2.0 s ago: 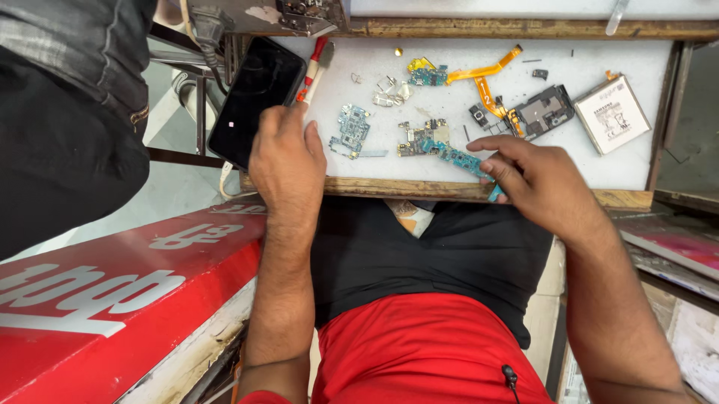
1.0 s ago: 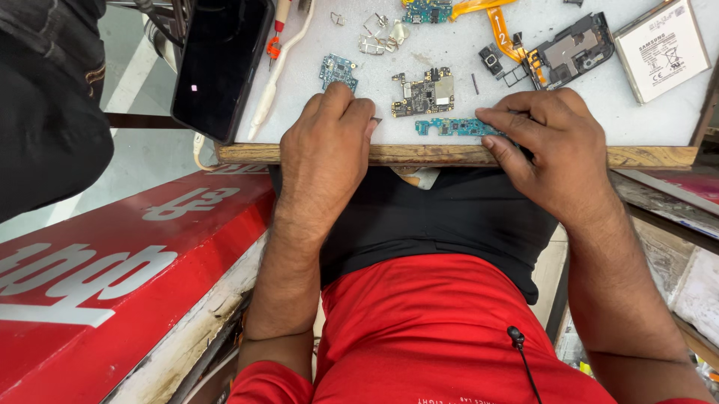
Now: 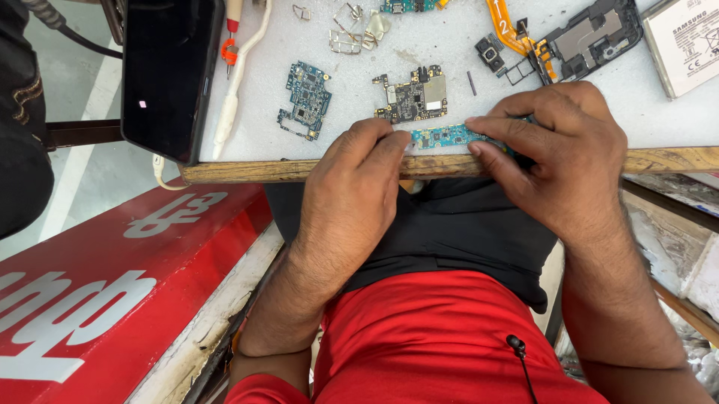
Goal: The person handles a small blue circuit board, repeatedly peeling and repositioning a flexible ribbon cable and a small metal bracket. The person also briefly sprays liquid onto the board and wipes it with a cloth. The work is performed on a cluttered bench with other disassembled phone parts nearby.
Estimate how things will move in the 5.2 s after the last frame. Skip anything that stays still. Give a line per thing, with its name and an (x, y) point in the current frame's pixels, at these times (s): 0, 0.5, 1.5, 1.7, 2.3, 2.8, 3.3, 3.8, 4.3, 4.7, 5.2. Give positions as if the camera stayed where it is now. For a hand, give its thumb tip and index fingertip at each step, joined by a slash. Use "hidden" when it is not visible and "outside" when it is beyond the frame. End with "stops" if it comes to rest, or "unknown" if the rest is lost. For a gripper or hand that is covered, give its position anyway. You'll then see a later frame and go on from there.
long narrow blue circuit board: (463, 136) (459, 133) (454, 134) (454, 134) (451, 134) (452, 133) (455, 133) (455, 133) (458, 132) (451, 128) (450, 126)
left hand: (402, 154)/(405, 134) (427, 146)/(424, 127) (423, 144)/(422, 129) (425, 143)/(422, 131) (421, 141)/(421, 127) (421, 135)/(421, 126) (422, 137)/(422, 128) (425, 134)/(425, 124) (423, 141)/(425, 130) (184, 74)/(158, 34) (217, 69)/(130, 1)

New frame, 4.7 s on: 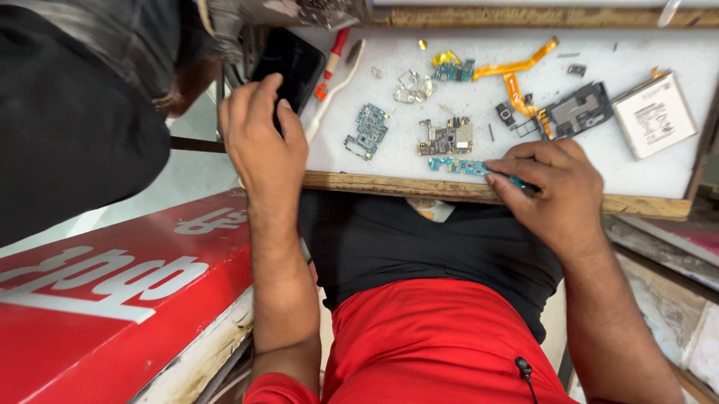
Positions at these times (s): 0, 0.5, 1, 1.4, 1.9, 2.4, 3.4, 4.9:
thin metal scalpel blade: hidden hidden hidden hidden (354, 160) (438, 179) stops
left hand: (286, 105)/(279, 77) (307, 105)/(267, 56) (343, 101)/(334, 84) (229, 138)/(220, 98) (361, 153)/(363, 139) (446, 183)/(448, 167) (448, 181)/(452, 168) (448, 182)/(453, 170)

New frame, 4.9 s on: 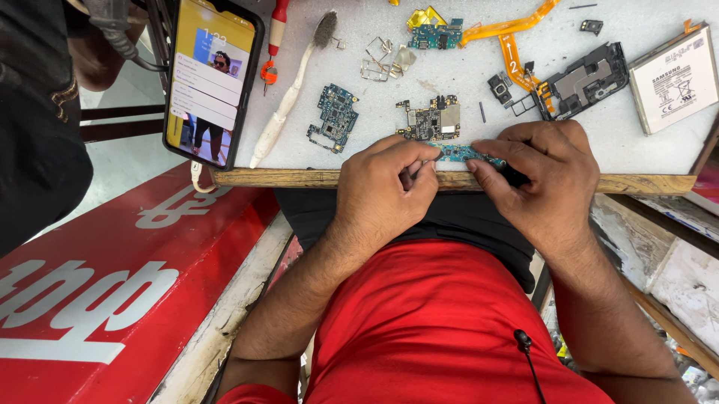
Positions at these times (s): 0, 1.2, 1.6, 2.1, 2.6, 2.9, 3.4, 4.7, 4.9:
long narrow blue circuit board: (463, 154) (463, 154) (463, 154) (462, 155) (461, 154) (460, 155) (457, 155) (487, 119) (456, 126)
dark motherboard with silver shield: (430, 119) (430, 119) (430, 119) (430, 119) (430, 119) (430, 119) (430, 119) (431, 108) (395, 78)
left hand: (429, 166)/(433, 152) (431, 166)/(434, 150) (432, 165)/(434, 151) (433, 164)/(433, 150) (430, 160)/(432, 147) (428, 163)/(430, 151) (414, 160)/(434, 144) (456, 151)/(454, 121) (410, 114)/(399, 88)
right hand: (474, 166)/(482, 143) (473, 165)/(483, 147) (471, 166)/(482, 145) (471, 166)/(483, 150) (468, 165)/(480, 146) (469, 165)/(482, 149) (468, 167)/(479, 148) (516, 157)/(513, 132) (504, 164)/(497, 138)

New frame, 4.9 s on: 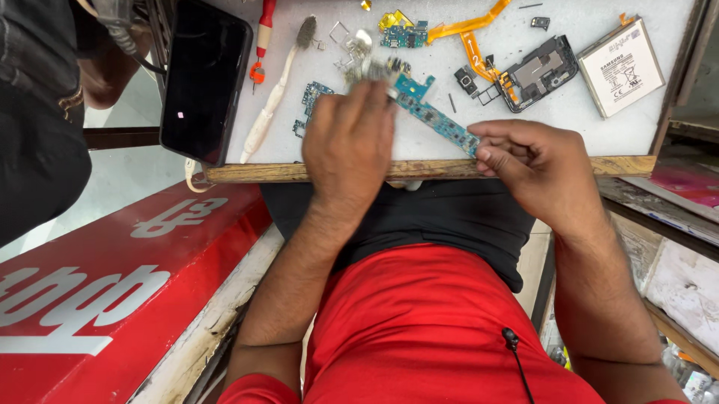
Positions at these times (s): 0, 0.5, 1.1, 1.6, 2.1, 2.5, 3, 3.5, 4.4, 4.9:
long narrow blue circuit board: (436, 119) (426, 132) stops
left hand: (391, 107)/(379, 81) (421, 158)/(424, 141) (428, 150)/(427, 134) (428, 152)/(430, 136) (432, 149)/(432, 133) (432, 151)/(431, 136) (433, 152)/(431, 135) (435, 150)/(433, 134) (418, 143)/(416, 127) (419, 145)/(417, 130)
right hand: (483, 152)/(475, 128) (455, 149)/(455, 124) (454, 151)/(457, 128) (453, 151)/(458, 129) (456, 150)/(461, 128) stops

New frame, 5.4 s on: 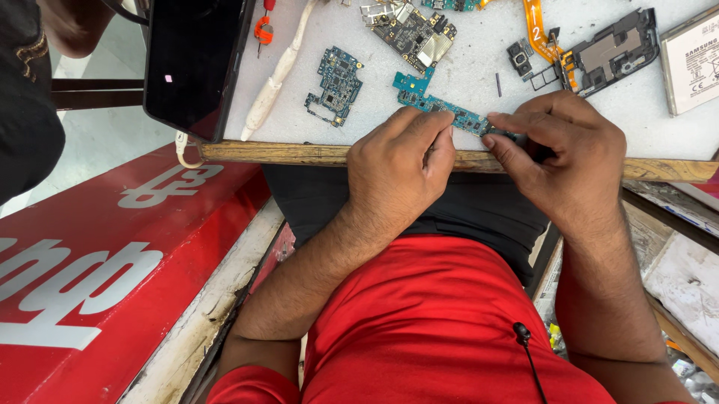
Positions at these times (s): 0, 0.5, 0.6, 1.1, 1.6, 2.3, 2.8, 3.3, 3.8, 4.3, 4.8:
long narrow blue circuit board: (457, 116) (460, 116) (460, 115) (479, 86) (474, 106) (477, 125) (489, 134) (539, 94) (519, 100) (516, 105) (518, 107)
thin metal scalpel blade: hidden hidden (440, 124) (391, 122) (480, 145) (464, 152) (451, 158) (497, 153) (469, 130) (465, 134) (471, 135)
left hand: (448, 132)/(447, 112) (447, 129)/(448, 112) (444, 128)/(445, 108) (390, 132)/(390, 114) (467, 152)/(467, 141) (478, 171)/(477, 158) (439, 164)/(428, 151) (489, 159)/(478, 150) (463, 138)/(453, 132) (463, 138)/(462, 125) (467, 140)/(473, 125)
right hand: (485, 139)/(498, 116) (482, 143)/(497, 116) (478, 144)/(495, 115) (521, 107)/(522, 106) (491, 146)/(484, 137) (502, 152)/(483, 137) (548, 126)/(545, 113) (532, 112)/(526, 91) (505, 128)/(499, 126) (502, 132)/(497, 129) (504, 133)/(498, 134)

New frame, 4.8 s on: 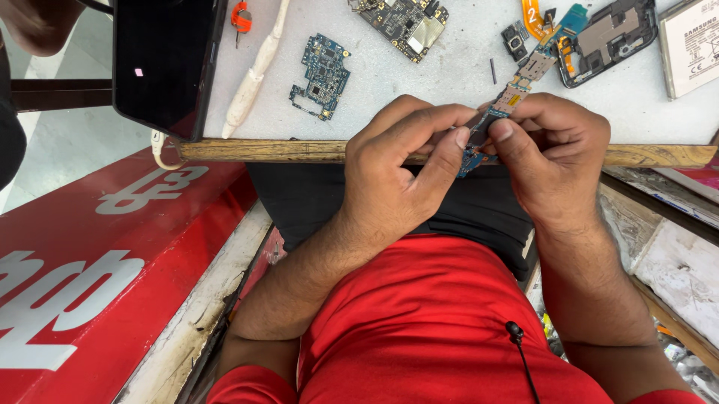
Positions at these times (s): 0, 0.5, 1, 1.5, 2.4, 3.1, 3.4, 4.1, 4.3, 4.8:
long narrow blue circuit board: (513, 95) (513, 96) (514, 97) (517, 95) (515, 105) (473, 95) (468, 95) (470, 98) (459, 101) (452, 108)
left hand: (462, 131)/(468, 115) (464, 131)/(470, 110) (468, 133)/(472, 117) (471, 137)/(474, 124) (467, 140)/(472, 125) (450, 126)/(440, 120) (443, 123)/(434, 120) (438, 125)/(435, 114) (433, 133)/(433, 119) (433, 132)/(423, 129)
right hand: (499, 123)/(492, 125) (499, 126)/(493, 126) (498, 130)/(494, 130) (502, 126)/(497, 127) (497, 130)/(493, 132) (459, 130)/(465, 117) (455, 126)/(464, 114) (455, 126)/(462, 117) (446, 132)/(453, 122) (442, 137)/(448, 124)

